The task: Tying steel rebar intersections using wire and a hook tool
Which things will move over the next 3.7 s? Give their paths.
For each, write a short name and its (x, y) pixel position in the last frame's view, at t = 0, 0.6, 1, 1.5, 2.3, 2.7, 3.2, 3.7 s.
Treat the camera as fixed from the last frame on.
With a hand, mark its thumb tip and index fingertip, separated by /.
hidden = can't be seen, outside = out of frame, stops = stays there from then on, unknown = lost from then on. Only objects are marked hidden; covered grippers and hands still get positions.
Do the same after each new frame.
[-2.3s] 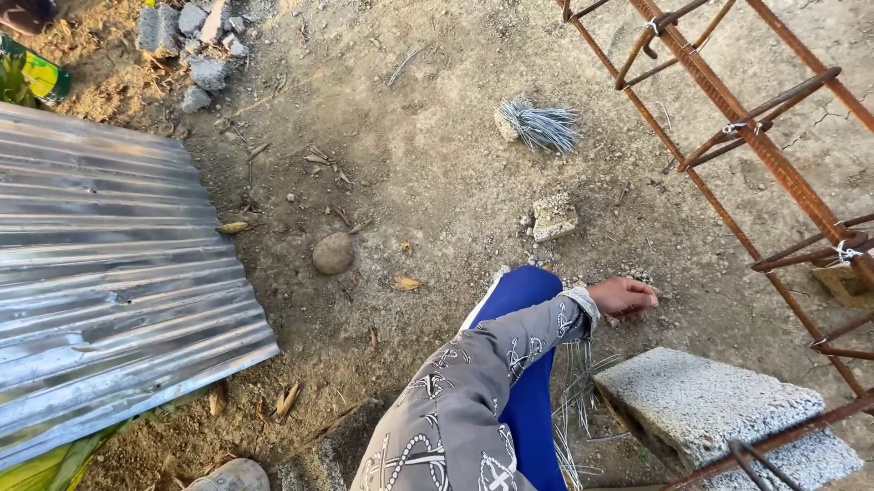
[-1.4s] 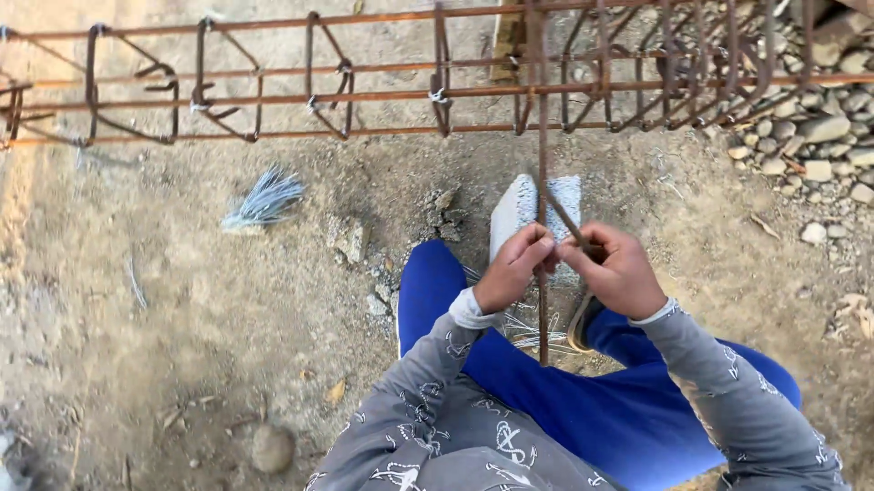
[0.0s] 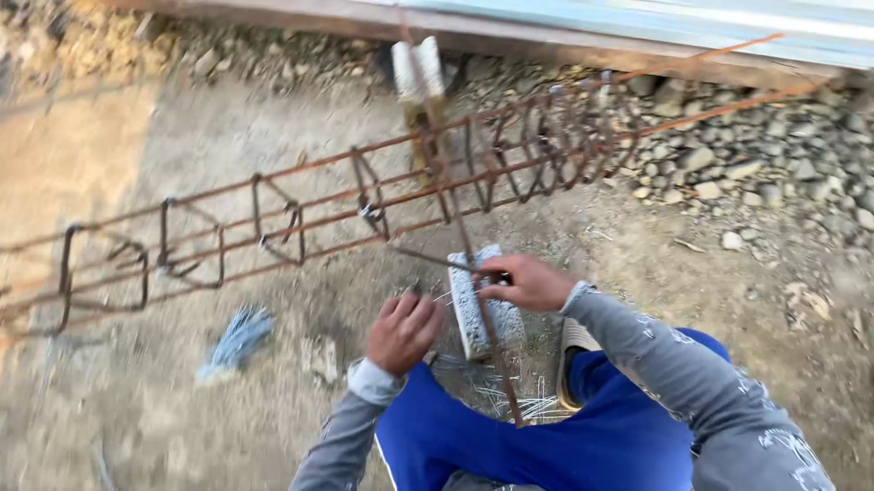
steel hook tool with loop handle: (467, 267) (458, 279) (427, 289) (409, 295) (407, 276) (450, 292) (498, 227) (541, 213)
folded silver tie wire: (444, 296) (420, 305) (407, 310) (391, 316) (385, 307) (427, 305) (443, 281) (519, 287)
left hand: (436, 307)/(439, 305) (434, 303)/(427, 306) (394, 319)/(392, 306) (367, 336)/(369, 328) (367, 345)/(377, 340) (420, 377)/(435, 371) (422, 325)/(427, 320) (500, 338)/(508, 341)
right hand: (482, 293)/(477, 284) (465, 283)/(466, 275) (436, 292)/(435, 285) (416, 303)/(426, 295) (417, 268)/(425, 258) (445, 278)/(439, 265) (482, 249)/(471, 259) (517, 260)/(506, 268)

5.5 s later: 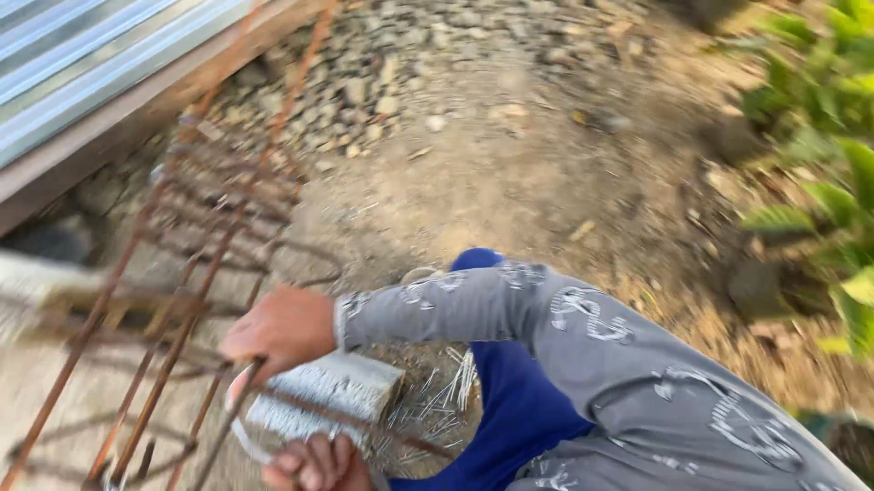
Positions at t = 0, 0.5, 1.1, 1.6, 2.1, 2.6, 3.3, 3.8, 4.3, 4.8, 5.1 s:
steel hook tool with loop handle: (246, 385) (260, 379) (304, 442) (299, 408) (243, 224) (201, 309) (212, 341) (202, 365) (240, 363) (234, 381) (245, 363)
folded silver tie wire: (246, 439) (211, 475) outside outside (125, 404) (108, 411) (69, 439) (96, 433) (91, 447) (103, 452) (111, 463)
left hand: (261, 471)/(289, 466) (327, 416)/(347, 406) outside outside/(262, 487) (245, 412)/(243, 405) (228, 388)/(240, 398) (211, 393)/(226, 400) (223, 391)/(231, 380) (232, 376)/(236, 368) (220, 369)/(227, 355) (221, 370)/(215, 358)
right hand: (246, 396)/(262, 345) (253, 401)/(286, 357) (308, 449)/(293, 443) (341, 402)/(310, 394) (272, 195)/(257, 218) (218, 263)/(217, 299) (224, 295)/(222, 330) (214, 329)/(214, 357) (261, 331)/(260, 356) (248, 354)/(251, 369) (233, 355)/(242, 358)

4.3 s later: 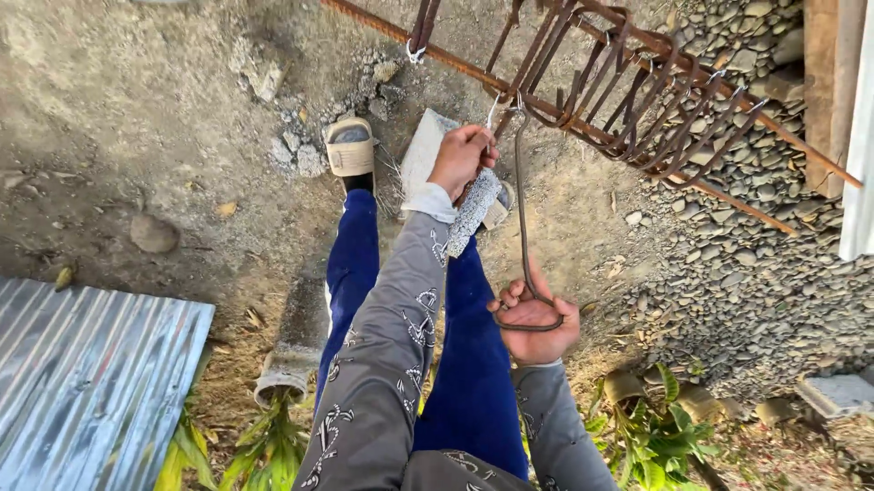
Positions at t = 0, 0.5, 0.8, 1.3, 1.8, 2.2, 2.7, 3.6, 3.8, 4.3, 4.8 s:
steel hook tool with loop handle: (523, 225) (510, 225) (519, 222) (530, 218) (525, 222) (514, 224) (540, 229) (508, 248) (517, 247) (530, 219) (538, 217)
folded silver tie wire: (496, 106) (490, 107) (480, 113) (477, 113) (488, 110) (488, 109) (501, 101) (525, 88) stops
left hand: (487, 132)/(495, 141) (499, 125)/(509, 123) (497, 124)/(512, 119) (499, 118)/(509, 121) (504, 115)/(509, 122) (504, 116)/(509, 132) (508, 107)/(511, 118) (492, 155)/(503, 163) (476, 171)/(494, 171) (495, 123)/(506, 132) (511, 123)/(517, 135)
right hand: (563, 303)/(529, 258) (551, 302)/(522, 258) (556, 299)/(536, 255) (532, 302)/(546, 260) (553, 290)/(555, 276) (500, 322)/(506, 292) (536, 285)/(562, 280) (511, 332)/(510, 313) (539, 338)/(539, 321) (586, 260)/(568, 263) (590, 262)/(574, 266)

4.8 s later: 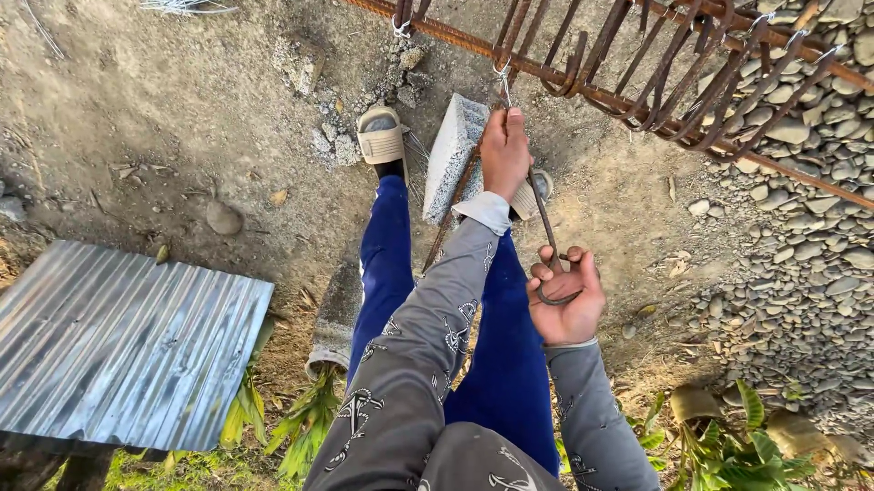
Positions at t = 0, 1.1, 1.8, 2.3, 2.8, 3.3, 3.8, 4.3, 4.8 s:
steel hook tool with loop handle: (541, 207) (551, 213) (554, 185) (547, 202) (585, 170) (586, 201) (575, 249) (568, 262) (541, 275)
left hand: (515, 112)/(524, 124) (498, 113)/(531, 110) (520, 102)/(494, 48) (526, 96)/(501, 62) (531, 74)/(501, 63) (539, 96)/(503, 60) (527, 46)/(508, 37) (371, 234)/(362, 235) (403, 196)/(397, 186)
right hand: (592, 254)/(574, 258) (590, 266)/(587, 275) (589, 259)/(585, 255) (542, 288)/(567, 219) (610, 234)/(631, 206) (614, 209)/(625, 205) (599, 280)/(596, 270) (556, 296)/(568, 304) (533, 312)/(547, 319)

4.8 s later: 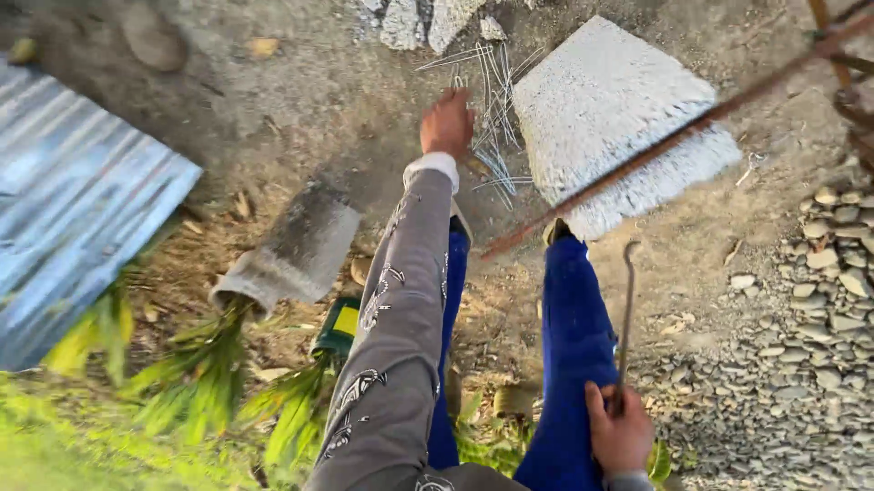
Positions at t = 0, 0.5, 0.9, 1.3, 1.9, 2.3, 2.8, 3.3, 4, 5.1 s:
steel hook tool with loop handle: (624, 341) (646, 342) (650, 335) (613, 317) (584, 324) (692, 355) (767, 337) (708, 354) (565, 302) (520, 341)
folded silver tie wire: hidden hidden hidden (448, 37) (559, 355) (591, 460) (602, 450) (556, 434) (484, 408) (494, 404)
left hand: (465, 110)/(465, 88) (441, 52)/(443, 31) (473, 35)/(454, 17) (439, 52)/(432, 36) (554, 361)/(558, 358) (638, 399)/(635, 396) (656, 388)/(645, 387) (666, 408)/(650, 390) (507, 418)/(512, 396) (473, 422)/(467, 417)
right hand: (593, 386)/(604, 401) (603, 390)/(608, 396) (606, 392)/(609, 398) (585, 363)/(586, 365) (559, 365)/(562, 348) (688, 370)/(653, 376) (865, 296)/(826, 312) (687, 393)/(674, 370) (527, 353)/(521, 361) (513, 387)/(510, 378)

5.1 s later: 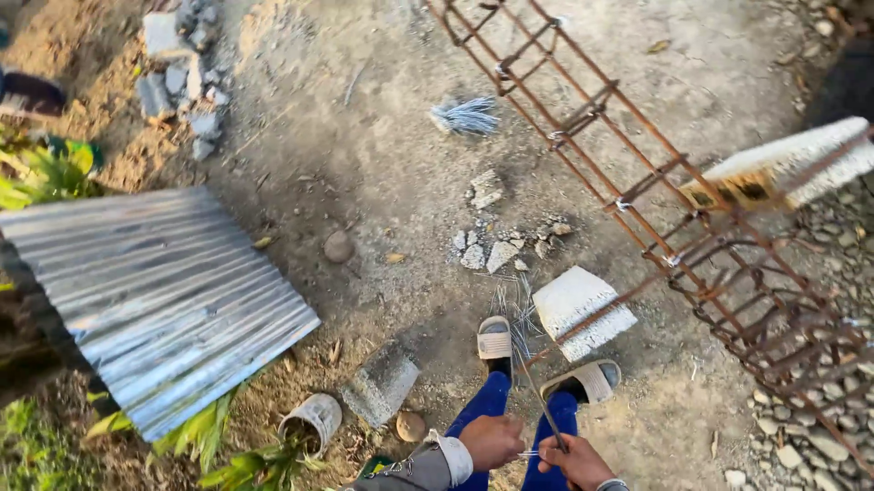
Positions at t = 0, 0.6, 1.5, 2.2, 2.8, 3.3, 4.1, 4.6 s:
steel hook tool with loop handle: (548, 413) (559, 434) (587, 438) (603, 425) (561, 426) (625, 439) (670, 451) outside
folded silver tie wire: (529, 454) (536, 460) (561, 457) (578, 443) (555, 445) outside outside (646, 313)
left hand: (513, 452)/(509, 448) (519, 451)/(512, 447) (545, 440)/(540, 433) (556, 461)/(568, 475) (527, 446)/(518, 448) (593, 487)/outside outside (639, 336)/(647, 351)
right hand: (543, 449)/(542, 450) (559, 480)/(562, 478) (582, 481)/(585, 484) (596, 431)/(610, 434) (581, 462)/(593, 461) (605, 461)/(613, 466) (631, 471)/(638, 468) outside

